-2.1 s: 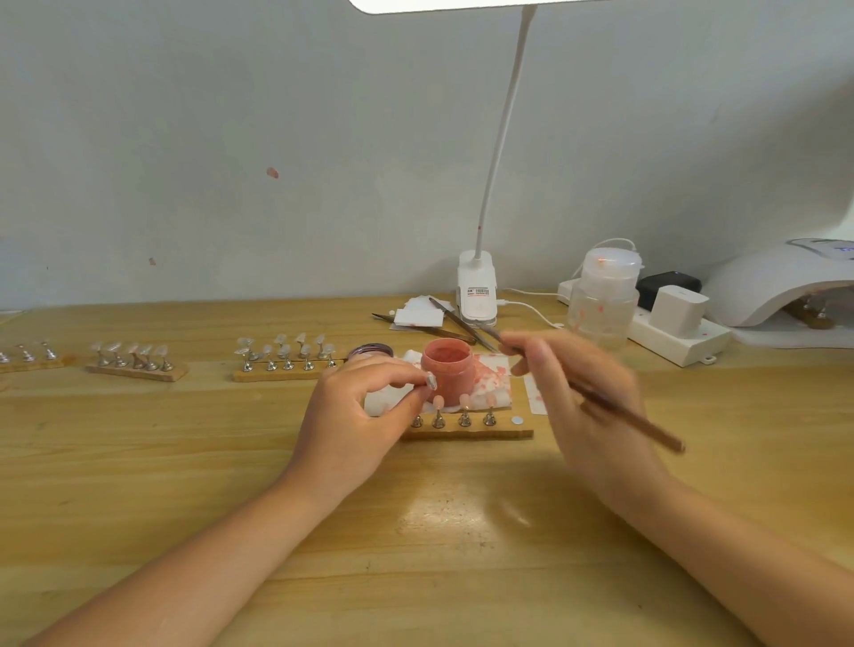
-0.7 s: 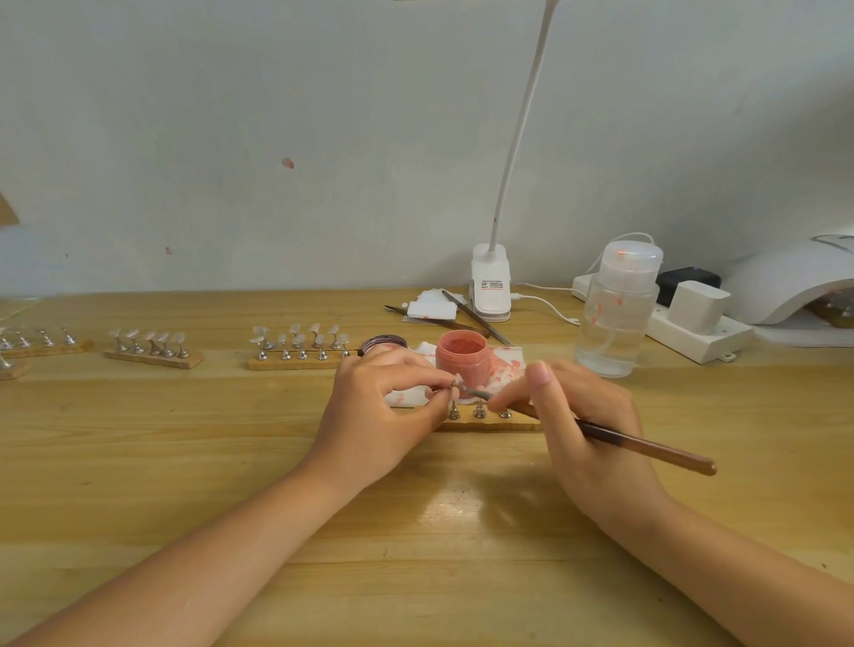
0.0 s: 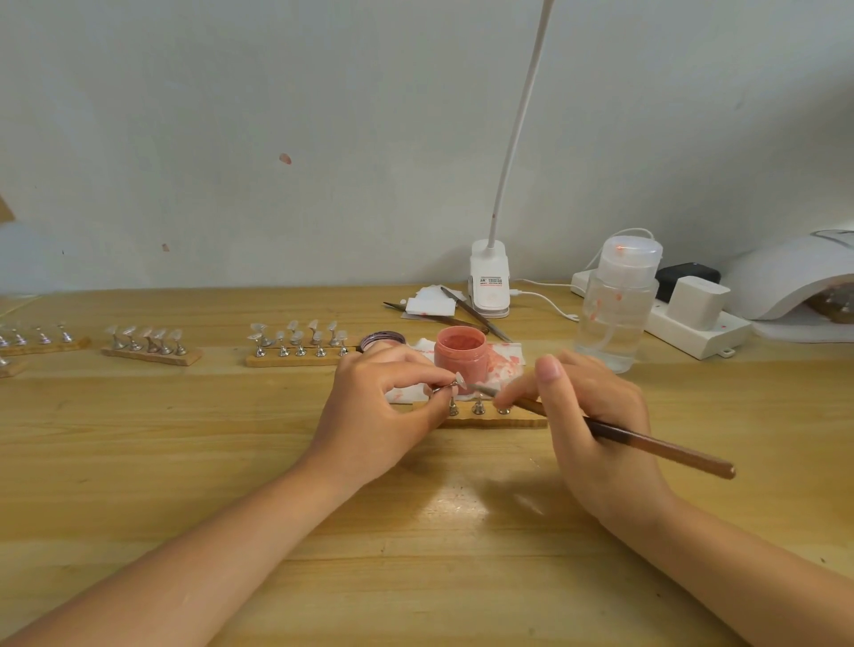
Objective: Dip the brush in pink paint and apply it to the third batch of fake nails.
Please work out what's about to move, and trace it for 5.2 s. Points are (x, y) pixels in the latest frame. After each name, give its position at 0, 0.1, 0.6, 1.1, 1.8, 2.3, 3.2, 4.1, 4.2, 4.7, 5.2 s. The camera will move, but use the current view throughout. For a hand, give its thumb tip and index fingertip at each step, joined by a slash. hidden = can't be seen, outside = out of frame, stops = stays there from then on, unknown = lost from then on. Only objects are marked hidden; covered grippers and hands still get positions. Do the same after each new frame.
brown-handled nail brush: (600, 430) (585, 426) (597, 428) (605, 429) (600, 444) (598, 439) (602, 431) (595, 410) stops
left hand: (450, 387)/(461, 380) (450, 388)/(461, 379) (452, 386)/(463, 377) (459, 383)/(463, 374) (455, 383)/(458, 372) (451, 383)/(455, 376) (448, 377)/(458, 362) (460, 380)/(464, 362) (459, 381)/(465, 368) stops
right hand: (545, 353)/(496, 399) (532, 360)/(487, 398) (543, 355)/(492, 398) (546, 357)/(502, 389) (539, 363)/(490, 416) (536, 362)/(491, 415) (546, 355)/(496, 387) (510, 365)/(532, 388) (509, 365)/(539, 400) (515, 359)/(531, 389) (510, 358)/(539, 402)

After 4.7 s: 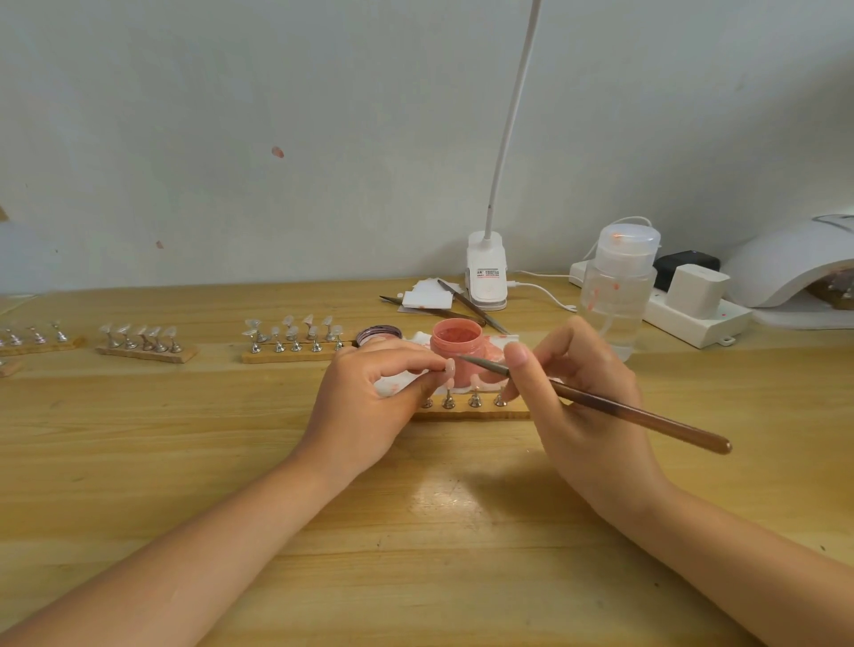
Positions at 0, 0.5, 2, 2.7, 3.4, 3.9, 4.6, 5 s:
brown-handled nail brush: (595, 402) (597, 403) (594, 413) (581, 414) (593, 407) (590, 401) (596, 394) (594, 392)
right hand: (508, 349)/(526, 380) (504, 348)/(534, 393) (491, 354)/(488, 403) (504, 347)/(475, 389) (517, 344)/(491, 403) (502, 330)/(485, 377) (525, 326)/(491, 373) (525, 329)/(490, 388)

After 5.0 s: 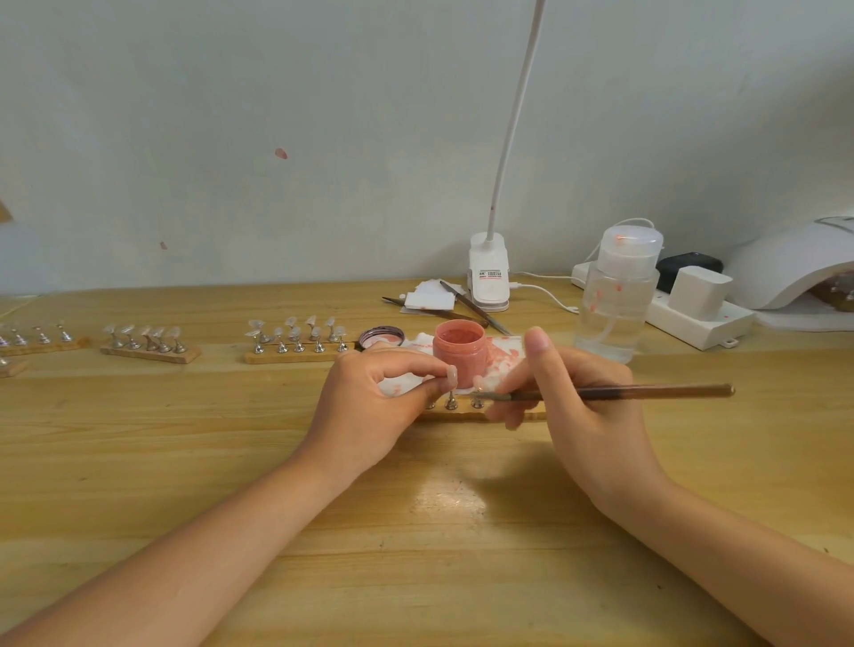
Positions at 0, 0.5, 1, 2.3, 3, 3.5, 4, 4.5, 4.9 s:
brown-handled nail brush: (596, 394) (593, 398) (592, 399) (613, 405) (591, 425) (595, 422) (598, 422) (596, 429) (575, 422)
right hand: (528, 330)/(493, 389) (525, 328)/(493, 385) (524, 329)/(493, 382) (540, 335)/(499, 385) (509, 355)/(484, 377) (521, 354)/(488, 406) (523, 349)/(489, 382) (519, 357)/(479, 411) (513, 353)/(476, 398)

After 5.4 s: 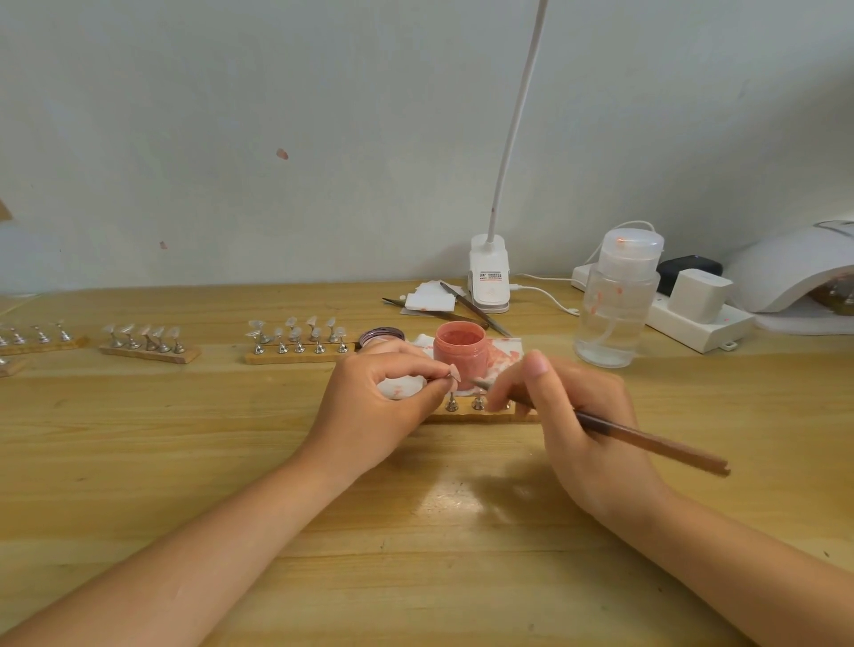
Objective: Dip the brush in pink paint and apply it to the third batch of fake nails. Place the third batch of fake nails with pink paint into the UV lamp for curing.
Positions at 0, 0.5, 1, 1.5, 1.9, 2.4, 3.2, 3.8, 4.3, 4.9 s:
brown-handled nail brush: (598, 424) (607, 423) (541, 423) (560, 429) (611, 410) (612, 406) (587, 437) (575, 420) stops
fake nail on metal stand: (451, 374) (449, 370) (461, 385) (477, 389) (533, 395) (534, 393) (534, 393) (736, 362) outside outside
wooden holder with pink fake nails: (478, 412) (478, 412) (478, 412) (478, 412) (478, 412) (483, 409) (488, 403) (723, 350) outside outside
left hand: (448, 382)/(454, 374) (449, 379)/(454, 363) (463, 397)/(471, 381) (495, 405)/(487, 378) (470, 412)/(456, 357) (460, 418)/(448, 379) (456, 415)/(442, 383) (636, 387)/(605, 314) outside outside
right hand: (530, 352)/(488, 406) (529, 353)/(490, 409) (451, 403)/(467, 363) (473, 385)/(484, 367) (527, 381)/(530, 363) (538, 379)/(538, 359) (563, 373)/(542, 369) (714, 360)/(727, 391) outside outside

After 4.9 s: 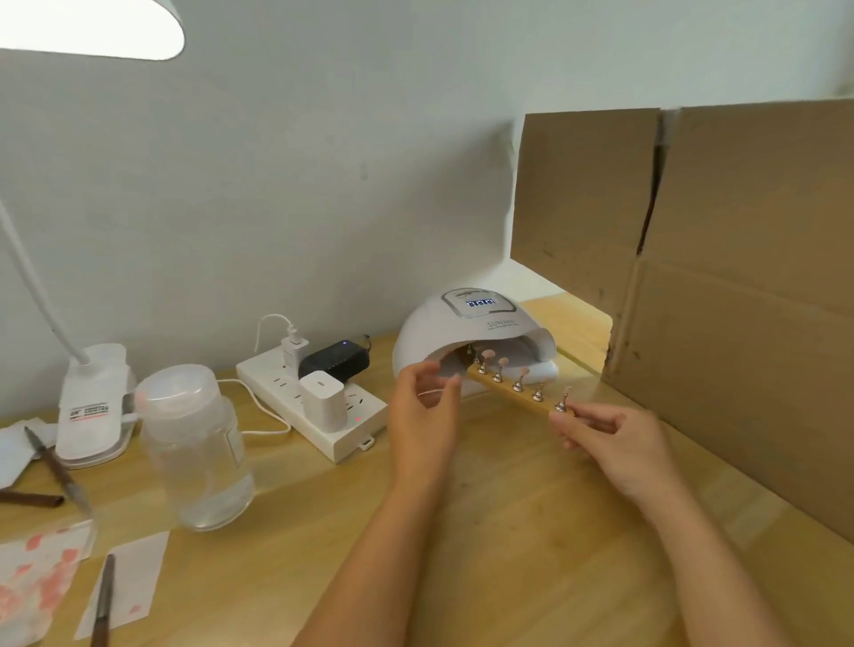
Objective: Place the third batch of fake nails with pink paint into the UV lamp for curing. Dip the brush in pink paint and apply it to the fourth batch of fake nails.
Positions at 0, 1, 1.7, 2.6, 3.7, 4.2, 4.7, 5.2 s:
brown-handled nail brush: (101, 620) (101, 620) (101, 620) (101, 620) (101, 620) (101, 620) (101, 620) outside
wooden holder with pink fake nails: (519, 392) (462, 368) stops
wooden holder with pink fake nails: (467, 358) (484, 364) (566, 395) (586, 356) (597, 338) (597, 338) (597, 338) hidden
left hand: (458, 374)/(448, 364) (450, 398)/(461, 374) (452, 404)/(463, 382) (451, 403)/(467, 379) (434, 404)/(425, 340) unknown
right hand: (545, 415)/(549, 400) (473, 362)/(490, 369) (586, 422)/(593, 426) (575, 352)/(578, 378) (478, 289)/(466, 285) (479, 290)/(448, 278) (60, 182)/(130, 311) outside/(64, 622)

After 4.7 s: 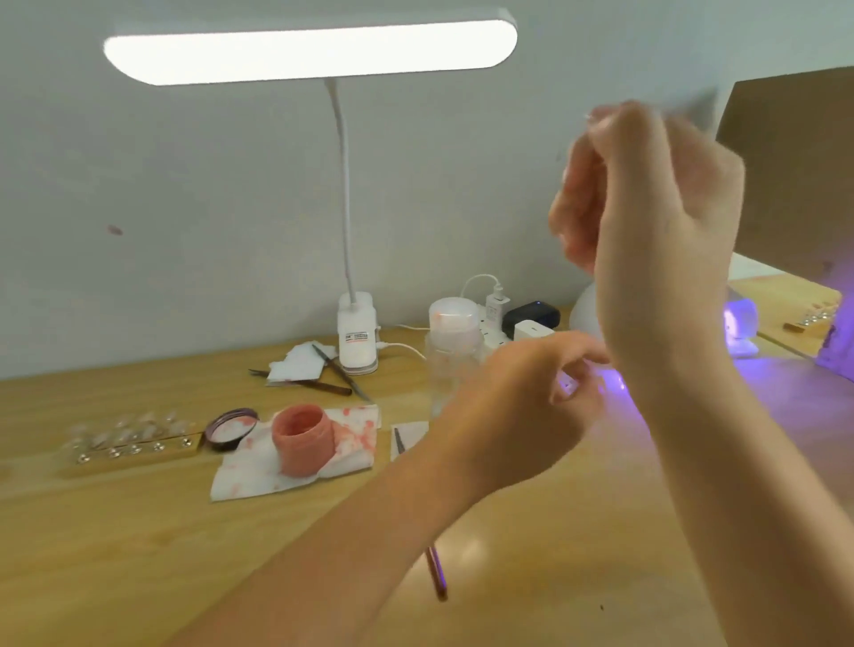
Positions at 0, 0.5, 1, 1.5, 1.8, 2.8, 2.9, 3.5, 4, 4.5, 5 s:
brown-handled nail brush: (431, 550) (410, 533) (311, 358) (350, 428) (340, 440) (374, 417) (378, 405) (336, 380) (289, 375) (350, 359) (367, 356)
wooden holder with clear fake nails: (136, 454) (136, 454) (136, 454) (136, 454) (122, 460) (274, 529) (308, 519) (317, 500) (317, 501) (313, 502) (306, 501)
left hand: (580, 379)/(605, 404) (172, 436)/(200, 407) (136, 418)/(133, 391) (87, 453)/(69, 383) (103, 479)/(47, 405) (225, 549)/(228, 522) (265, 537)/(266, 507) (286, 517)/(278, 484) (271, 501)/(276, 490) (276, 517)/(272, 493) (272, 513)/(267, 493)
right hand: (589, 135)/(592, 213) (382, 472)/(393, 457) (340, 381)/(318, 341) (346, 363)/(316, 389) (331, 382)/(307, 411) (349, 354)/(330, 391) (353, 344)/(338, 379) (297, 342)/(340, 386) (257, 360)/(306, 390) (328, 325)/(335, 374) (348, 320)/(353, 365)

